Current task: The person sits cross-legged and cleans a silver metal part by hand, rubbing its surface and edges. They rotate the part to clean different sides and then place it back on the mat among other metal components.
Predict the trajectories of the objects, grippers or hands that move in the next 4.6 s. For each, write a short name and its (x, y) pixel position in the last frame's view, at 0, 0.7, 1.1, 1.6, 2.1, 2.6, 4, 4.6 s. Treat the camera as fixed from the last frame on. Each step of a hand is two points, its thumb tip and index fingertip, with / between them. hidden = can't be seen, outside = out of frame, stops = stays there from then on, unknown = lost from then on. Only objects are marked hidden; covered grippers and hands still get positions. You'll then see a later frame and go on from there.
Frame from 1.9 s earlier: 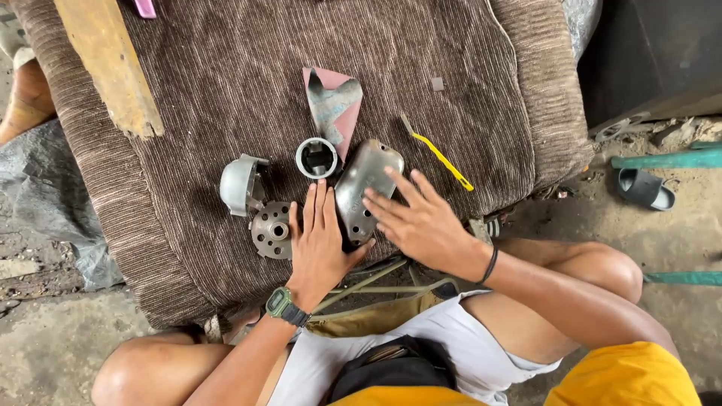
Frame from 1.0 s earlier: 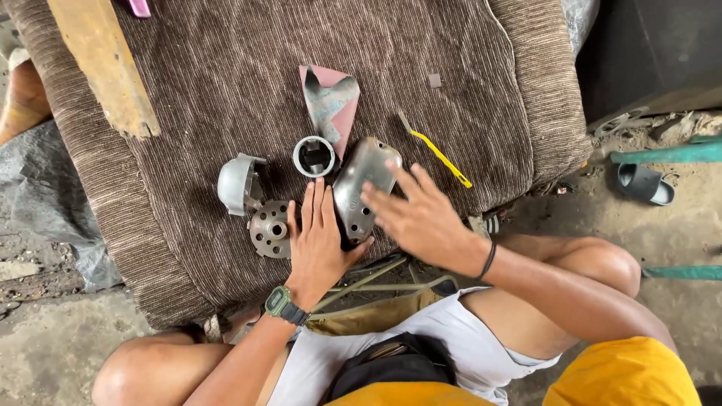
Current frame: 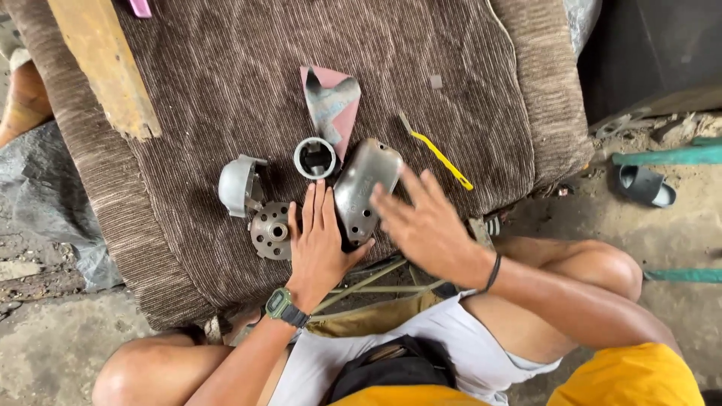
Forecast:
right hand: (382, 224)/(374, 198) (387, 211)/(378, 184) (383, 214)/(375, 188) (389, 194)/(382, 168) (374, 214)/(361, 189) (367, 229)/(356, 203) (378, 198)/(369, 171) (370, 205)/(360, 183)

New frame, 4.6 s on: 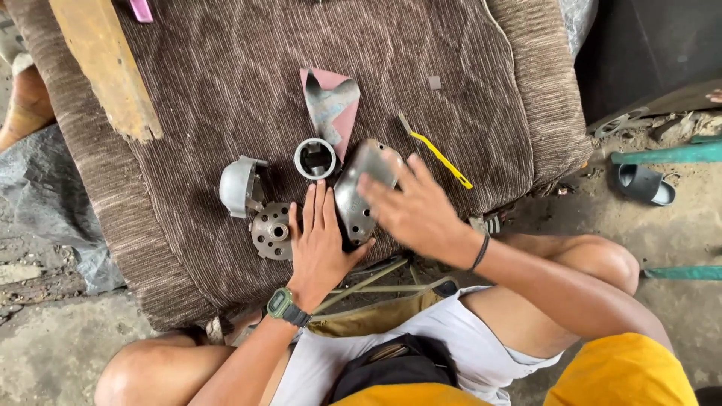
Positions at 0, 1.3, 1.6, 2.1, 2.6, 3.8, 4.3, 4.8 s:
right hand: (369, 206)/(358, 185) (377, 194)/(370, 166) (378, 194)/(368, 167) (365, 206)/(355, 188) (357, 217)/(347, 194) (355, 231)/(350, 200) (372, 200)/(367, 166) (366, 213)/(359, 192)

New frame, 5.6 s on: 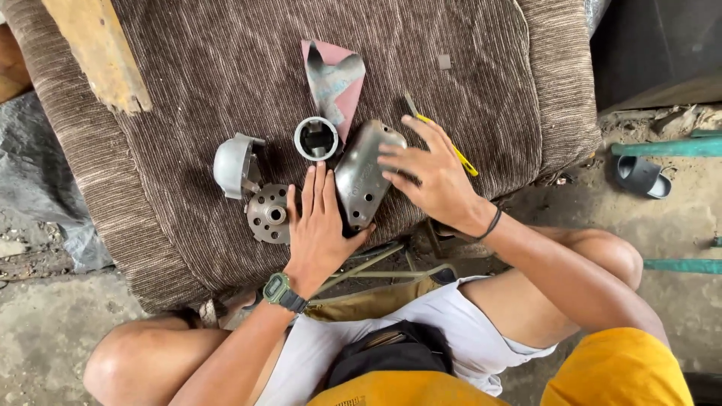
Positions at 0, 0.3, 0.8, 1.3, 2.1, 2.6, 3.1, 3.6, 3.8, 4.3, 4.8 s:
right hand: (384, 176)/(379, 153) (377, 174)/(396, 115) (389, 167)/(403, 92) (395, 160)/(408, 84) (384, 177)/(388, 108) (388, 177)/(384, 105) (391, 176)/(382, 103) (394, 172)/(382, 99) (386, 174)/(378, 100) (388, 174)/(377, 96) (387, 172)/(377, 93)

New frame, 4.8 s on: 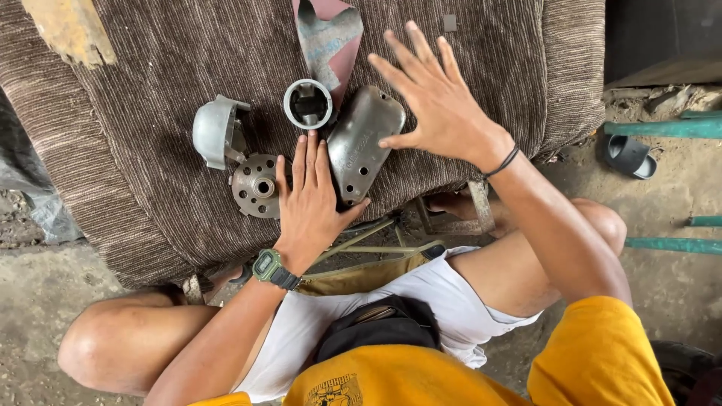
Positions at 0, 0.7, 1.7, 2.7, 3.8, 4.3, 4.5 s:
right hand: (380, 145)/(374, 53) (378, 147)/(374, 52) (385, 147)/(376, 52) (377, 142)/(388, 40) (384, 172)/(364, 145) (399, 147)/(387, 119) (399, 151)/(382, 126)

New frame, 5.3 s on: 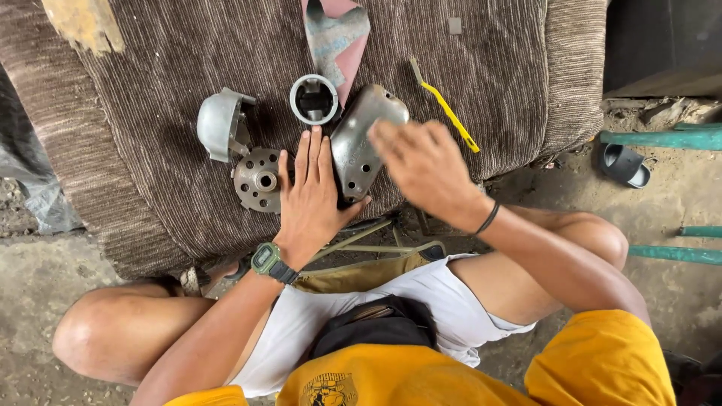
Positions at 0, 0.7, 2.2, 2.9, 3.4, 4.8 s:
right hand: (388, 159)/(380, 129) (368, 170)/(373, 119) (358, 180)/(360, 130) (366, 169)/(358, 123) (361, 159)/(354, 125) (385, 144)/(377, 109)

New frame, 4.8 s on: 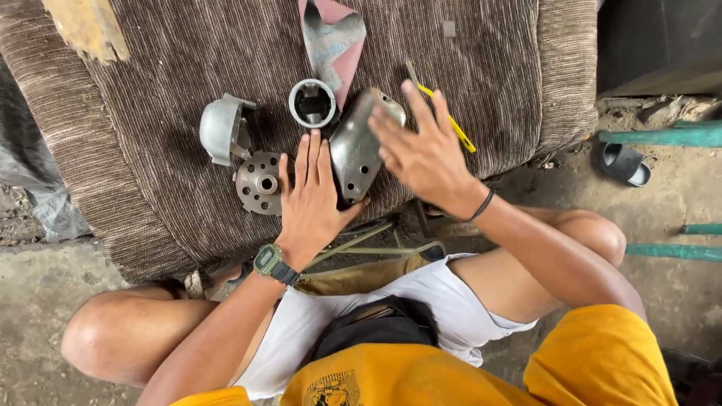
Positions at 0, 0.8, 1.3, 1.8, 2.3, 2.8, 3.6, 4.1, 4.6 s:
right hand: (380, 147)/(370, 113) (358, 188)/(348, 159) (366, 168)/(355, 133) (360, 174)/(351, 153) (352, 194)/(344, 170) (348, 202)/(343, 177) (346, 204)/(342, 177) (349, 200)/(342, 174) (358, 200)/(347, 173)

